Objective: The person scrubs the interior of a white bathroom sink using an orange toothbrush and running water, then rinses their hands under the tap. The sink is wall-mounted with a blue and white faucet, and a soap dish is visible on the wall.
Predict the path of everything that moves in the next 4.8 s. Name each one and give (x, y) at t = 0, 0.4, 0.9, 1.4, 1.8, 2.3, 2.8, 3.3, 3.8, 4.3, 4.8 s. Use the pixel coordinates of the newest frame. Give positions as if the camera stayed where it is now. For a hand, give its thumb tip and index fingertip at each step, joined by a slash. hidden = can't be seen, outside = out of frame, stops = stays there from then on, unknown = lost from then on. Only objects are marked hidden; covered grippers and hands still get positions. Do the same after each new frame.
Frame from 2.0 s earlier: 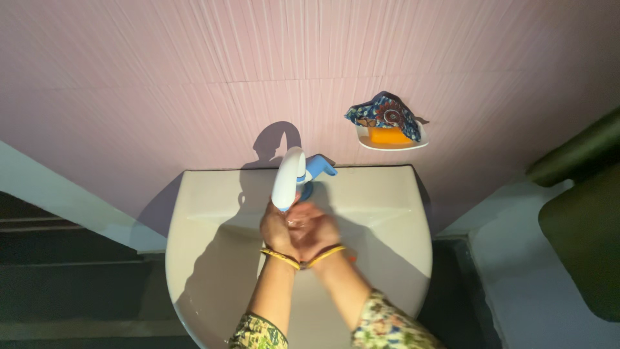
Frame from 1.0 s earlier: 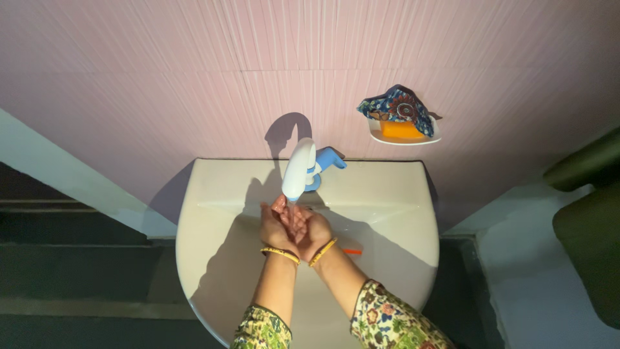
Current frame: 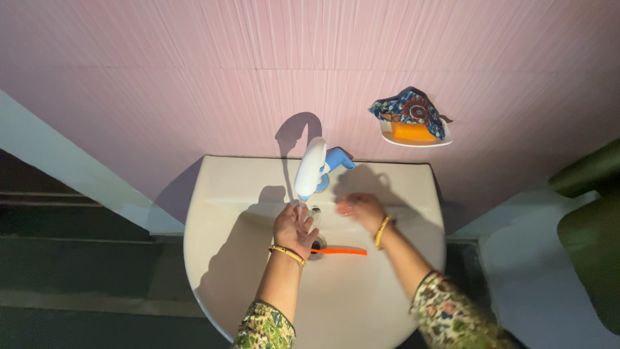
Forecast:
left hand: (289, 205)/(303, 202) (269, 202)/(292, 201) (279, 193)/(297, 195) (278, 221)/(284, 224) (242, 261)/(238, 251) (240, 281)/(245, 266) (247, 284)/(247, 264) (287, 297)/(271, 280) (340, 331)/(319, 298) (392, 311)/(367, 292) (302, 212)/(316, 214)
right hand: (347, 196)/(340, 203) (297, 204)/(292, 202) (320, 188)/(313, 191) (308, 204)/(297, 205) (318, 199)/(317, 200) (312, 189)/(307, 191) (293, 196)/(283, 201) (287, 233)/(287, 246) (318, 193)/(319, 194) (320, 233)/(326, 243) (341, 210)/(334, 217)

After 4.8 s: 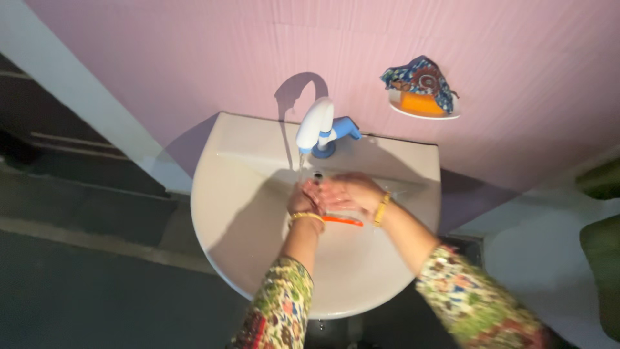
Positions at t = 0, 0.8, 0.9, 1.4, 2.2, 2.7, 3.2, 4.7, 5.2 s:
orange toothbrush: (338, 220) (338, 220) (338, 220) (338, 220) (338, 220) (338, 220) (338, 220) (338, 220) (316, 222)
blue faucet handle: (347, 127) (347, 127) (347, 127) (347, 127) (347, 127) (347, 127) (347, 127) (332, 133) (336, 125)
left hand: (299, 183)/(312, 186) (280, 162)/(299, 164) (282, 161)/(299, 163) (295, 169)/(299, 183) (276, 164)/(293, 165) (286, 182)/(291, 184) (285, 168)/(292, 175) (288, 177)/(288, 183) (297, 184)/(302, 180)
right hand: (333, 181)/(326, 188) (279, 168)/(287, 169) (281, 166)/(289, 178) (302, 179)/(293, 185) (307, 170)/(300, 172) (339, 240)/(346, 245) (308, 168)/(300, 169) (345, 136)/(348, 143) (326, 225)/(333, 224)

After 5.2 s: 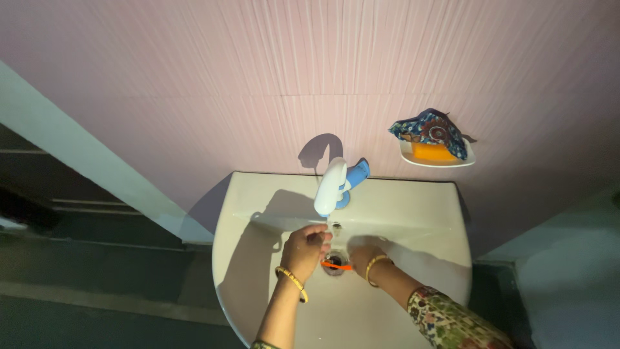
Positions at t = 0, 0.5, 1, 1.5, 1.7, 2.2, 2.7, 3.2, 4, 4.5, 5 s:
orange toothbrush: (346, 268) (338, 252) (363, 246) (361, 249) (355, 257) (365, 252) (392, 239) (388, 238) (351, 270) (330, 275) (323, 276)
left hand: (323, 232)/(327, 227) (315, 251)/(308, 243) (321, 238)/(320, 228) (318, 239)/(316, 231) (317, 236)/(317, 229) (317, 228)/(320, 225) (321, 219)/(328, 218) (319, 222)/(327, 221) (324, 230)/(331, 226) (328, 229)/(332, 224) (330, 227)/(335, 219)
right hand: (354, 265)/(361, 263) (359, 261)/(353, 245) (372, 255)/(370, 238) (369, 254)/(367, 240) (366, 256)/(362, 242) (377, 248)/(374, 238) (395, 258)/(398, 249) (388, 257)/(390, 248) (353, 272)/(345, 280) (358, 164)/(354, 158) (375, 179)/(367, 177)

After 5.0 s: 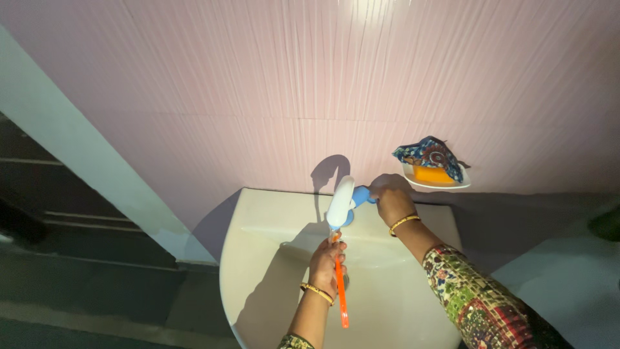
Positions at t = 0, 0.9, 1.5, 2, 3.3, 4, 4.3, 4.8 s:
orange toothbrush: (341, 281) (329, 267) (331, 290) (332, 281) outside outside outside hidden
blue faucet handle: (364, 195) (365, 194) (363, 191) (359, 193) (382, 187) stops
left hand: (338, 241)/(342, 235) (319, 249)/(341, 257) (322, 248)/(341, 255) (307, 248)/(321, 246) (291, 230)/(297, 232) unknown
right hand: (380, 199)/(372, 197) (383, 195)/(376, 194) (373, 194)/(378, 191) (359, 179)/(369, 182) outside outside outside (482, 257)/(474, 254)

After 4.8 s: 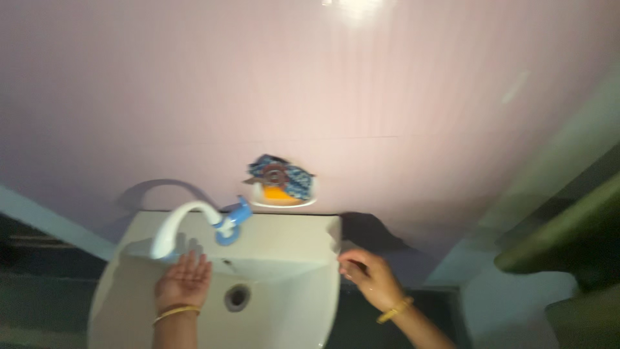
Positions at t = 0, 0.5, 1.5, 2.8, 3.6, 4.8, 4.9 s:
blue faucet handle: (240, 210) (274, 222) (217, 214) stops
left hand: (176, 266)/(186, 254) (227, 276)/(240, 267) (173, 260)/(183, 261) (193, 256)/(195, 269) (184, 254)/(202, 250) (182, 271)/(187, 270) (178, 269)/(190, 263)
right hand: (347, 265)/(342, 262) (283, 211)/(275, 201) (180, 255)/(179, 264) (203, 261)/(191, 263) (217, 256)/(209, 258) (208, 291)/(208, 261) (203, 291)/(200, 279)

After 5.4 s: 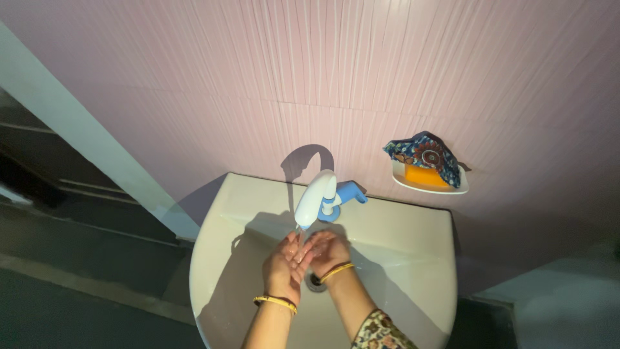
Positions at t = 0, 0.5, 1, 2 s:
right hand: (325, 230)/(325, 232) (397, 221)/(421, 208) (321, 236)/(337, 208) (315, 228)/(305, 225)

